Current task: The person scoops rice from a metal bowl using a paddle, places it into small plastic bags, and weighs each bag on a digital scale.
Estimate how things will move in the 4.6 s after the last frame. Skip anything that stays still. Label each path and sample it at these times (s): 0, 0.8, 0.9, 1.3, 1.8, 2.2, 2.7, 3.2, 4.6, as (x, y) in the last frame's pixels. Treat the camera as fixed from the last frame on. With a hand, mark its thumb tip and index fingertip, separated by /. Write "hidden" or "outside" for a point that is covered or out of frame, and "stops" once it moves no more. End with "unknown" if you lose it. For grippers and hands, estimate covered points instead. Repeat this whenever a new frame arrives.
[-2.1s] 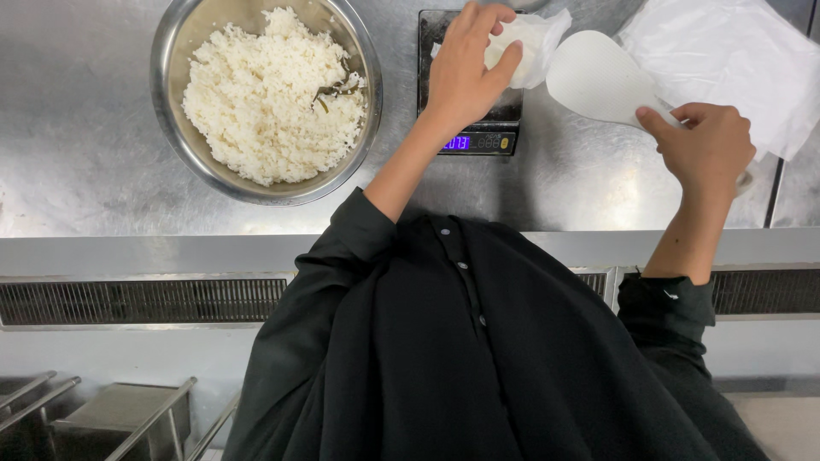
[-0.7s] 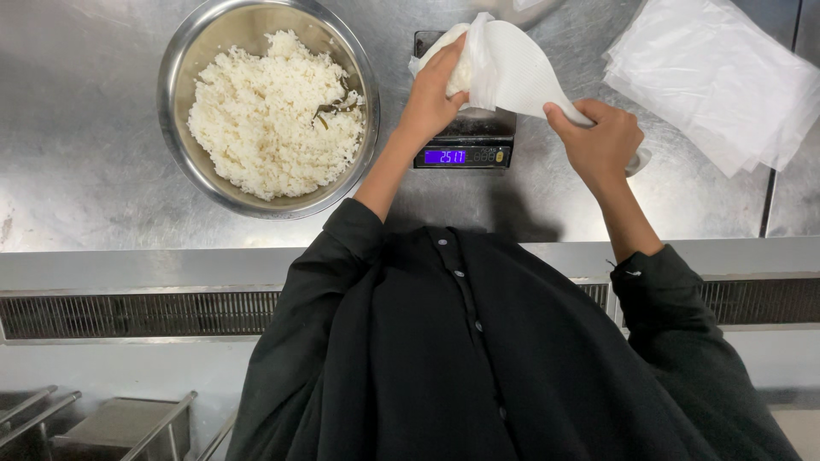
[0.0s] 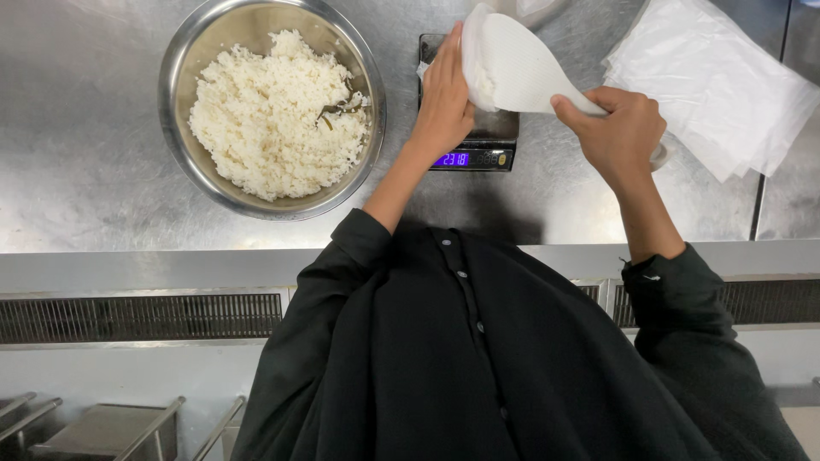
white rice paddle: (548, 85) (557, 94) (566, 88) (603, 63) (331, 62) (306, 72) (298, 84) (298, 84) (307, 97)
small plastic bag of rice: (471, 67) (482, 66) (482, 66) (476, 61) (515, 17) (489, 48) (484, 48) (467, 57) (467, 57)
left hand: (465, 98)/(463, 32) (467, 97)/(483, 30) (473, 102)/(483, 28) (469, 60)/(463, 20) (478, 66)/(472, 48) (474, 57)/(469, 37) (461, 56)/(458, 34) (345, 54)/(340, 31) (199, 108)/(201, 98)
right hand: (560, 105)/(579, 115) (585, 106)/(595, 123) (592, 100)/(602, 114) (638, 72)/(650, 96) (401, 74)/(402, 53) (350, 106)/(330, 62) (513, 94)/(513, 89) (472, 132)/(473, 126) (346, 154)/(352, 128)

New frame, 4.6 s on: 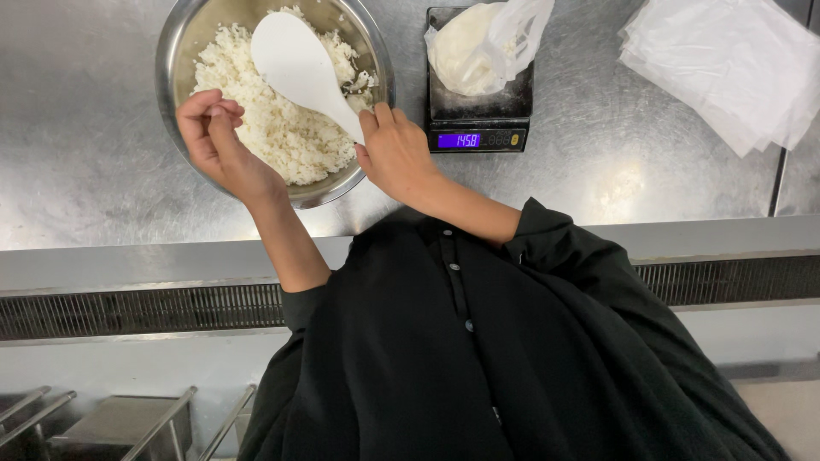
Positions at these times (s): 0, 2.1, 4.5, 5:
small plastic bag of rice: (484, 49) (518, 36) (512, 3) (509, 40)
left hand: (216, 109)/(218, 99) outside outside (492, 1)/(516, 0)

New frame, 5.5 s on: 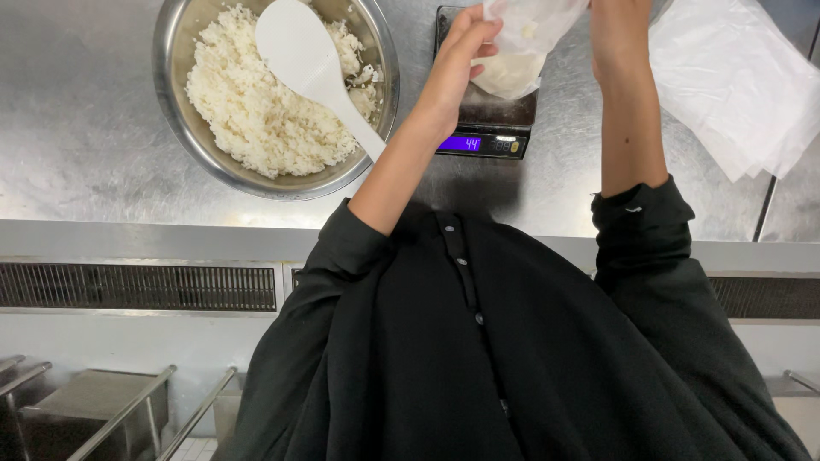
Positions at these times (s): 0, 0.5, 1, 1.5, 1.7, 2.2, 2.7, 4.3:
white rice paddle: (325, 85) (325, 85) (317, 94) (387, 56) (376, 78) (357, 117) (369, 125) (657, 33)
small plastic bag of rice: (518, 46) (487, 46) (487, 46) (487, 46) (487, 46) (487, 46) (487, 46) (506, 32)
left hand: (487, 28)/(497, 13) (421, 47)/(431, 25) (212, 160)/(226, 150) (233, 152)/(218, 135) (238, 120)/(213, 98) (211, 100)/(217, 86) (217, 91)/(226, 85) outside
right hand: outside outside/(612, 16) (351, 132)/(358, 96) (412, 92)/(433, 47) (405, 97)/(433, 66) (387, 129)/(407, 100) (393, 138)/(419, 111) (667, 70)/(702, 79)

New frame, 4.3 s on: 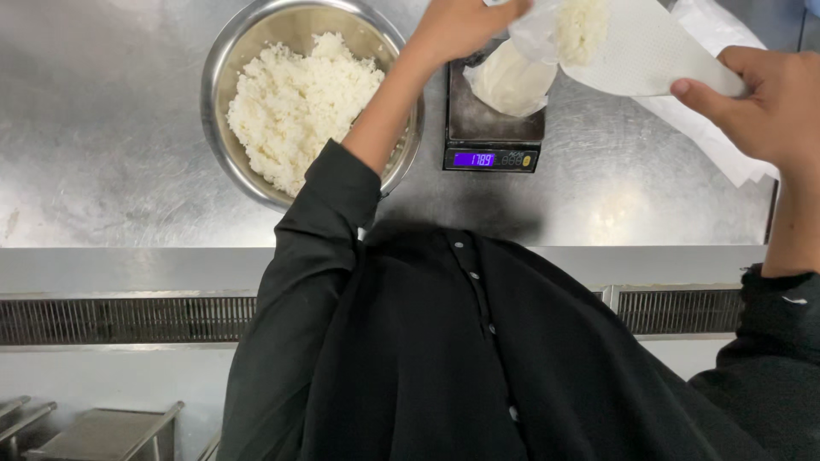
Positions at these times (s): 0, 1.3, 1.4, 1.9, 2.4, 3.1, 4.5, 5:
white rice paddle: (666, 61) (641, 10) (644, 11) (634, 38) (613, 50) (648, 48) (715, 45) (660, 35)
left hand: (532, 21)/(503, 15) outside/(517, 2) outside/(516, 7) outside/(508, 14) (515, 0)/(519, 19) (507, 4)/(514, 26) outside/(459, 19) (312, 23)/(347, 16)
right hand: (676, 93)/(710, 99) (674, 11)/outside (670, 22)/(692, 3) (643, 75)/(704, 70) (617, 80)/(644, 93) (643, 81)/(683, 98) (702, 83)/(727, 106) (652, 73)/(678, 83)

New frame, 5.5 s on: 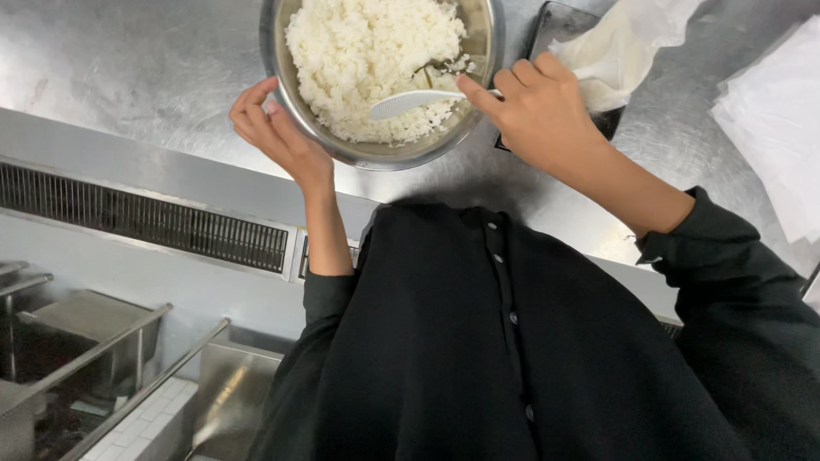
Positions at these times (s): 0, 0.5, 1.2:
white rice paddle: (436, 96) (422, 110) (444, 94)
left hand: (269, 105)/(280, 87) (291, 107)/(306, 92) (282, 112)/(308, 100)
right hand: (511, 101)/(464, 75) (443, 118)/(428, 91) (459, 102)/(461, 79)

